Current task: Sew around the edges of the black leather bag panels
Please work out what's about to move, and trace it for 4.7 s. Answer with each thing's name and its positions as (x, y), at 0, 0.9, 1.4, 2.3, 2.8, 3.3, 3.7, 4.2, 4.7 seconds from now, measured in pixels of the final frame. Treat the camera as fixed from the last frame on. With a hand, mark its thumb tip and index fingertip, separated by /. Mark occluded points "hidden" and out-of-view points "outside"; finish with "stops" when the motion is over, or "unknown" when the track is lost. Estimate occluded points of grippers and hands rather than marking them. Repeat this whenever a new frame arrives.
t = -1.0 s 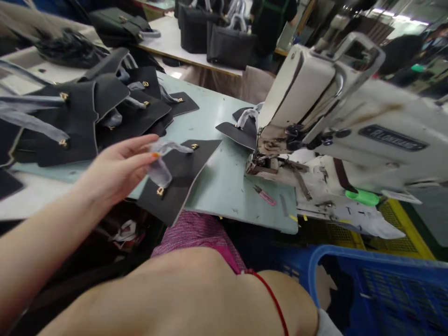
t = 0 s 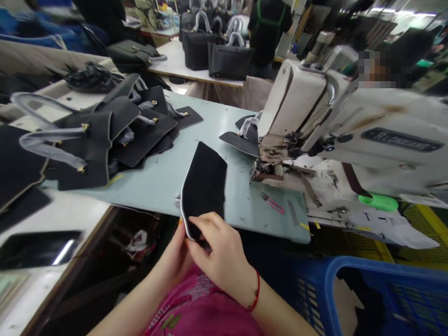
black leather bag panel with wrapped handle: (204, 185) (216, 200) (217, 264) (210, 253) (229, 259) (223, 245) (223, 249) (218, 246) (217, 243)
left hand: (187, 222)/(205, 217) (201, 226)/(204, 208) (180, 287)/(194, 285) (186, 219)/(191, 207) (192, 231)/(194, 230) (199, 233)/(199, 234) (199, 233)/(199, 239) (207, 232)/(207, 242) (214, 233)/(216, 243)
right hand: (196, 234)/(192, 226) (203, 226)/(201, 229) (237, 275)/(241, 290) (241, 229)/(234, 223) (248, 239)/(240, 231) (240, 243)/(230, 233) (237, 239)/(226, 237) (230, 234)/(219, 232) (226, 229)/(219, 236)

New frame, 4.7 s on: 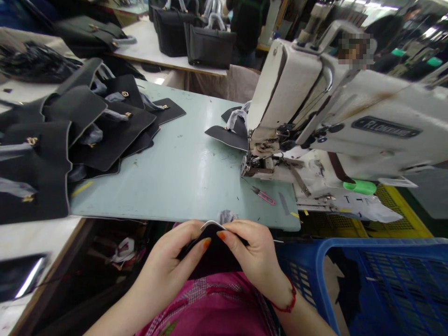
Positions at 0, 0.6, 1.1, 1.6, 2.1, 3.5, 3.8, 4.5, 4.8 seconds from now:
black leather bag panel with wrapped handle: (212, 248) (217, 245) (221, 243) (215, 238) (181, 196) (227, 165) (228, 167) (226, 161) (225, 160)
left hand: (207, 238)/(211, 247) (209, 245)/(215, 250) (210, 245)/(218, 249) (206, 236)/(218, 235) unknown
right hand: (220, 232)/(213, 240) (215, 233)/(204, 230) (216, 234)/(210, 237) (218, 231)/(208, 232) (239, 220)/(222, 213) (248, 166)/(240, 180) stops

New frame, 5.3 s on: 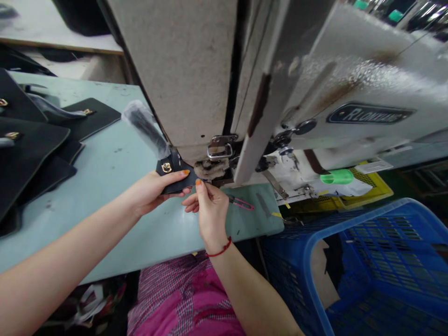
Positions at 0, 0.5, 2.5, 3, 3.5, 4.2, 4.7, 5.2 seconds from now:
black leather bag panel with wrapped handle: (178, 174) (174, 166) (152, 206) (152, 206) (149, 204) (151, 209) (157, 203) (159, 203)
pink thread snips: (241, 203) (241, 203) (198, 189) (224, 209) (251, 206) stops
second black leather bag panel with wrapped handle: hidden hidden (182, 125) (185, 82) (173, 113) (159, 152) stops
left hand: (189, 179)/(188, 176) (186, 177)/(186, 181) (161, 139)/(162, 139) (175, 122)/(176, 107) unknown
right hand: (199, 179)/(189, 198) (199, 179)/(190, 198) (198, 194)/(204, 199) (224, 216)/(220, 212) (221, 199)/(214, 199) (208, 197)/(215, 213) (206, 188)/(218, 205) (211, 212)/(208, 225)

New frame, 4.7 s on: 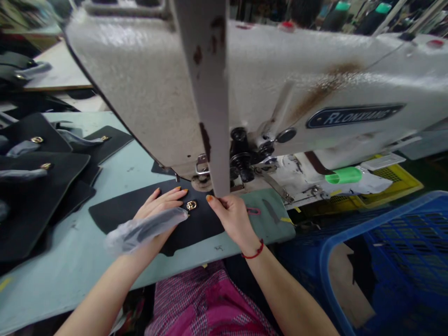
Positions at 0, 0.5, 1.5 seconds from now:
right hand: (208, 199)/(222, 215) (214, 223)/(213, 236) (211, 223)/(210, 238)

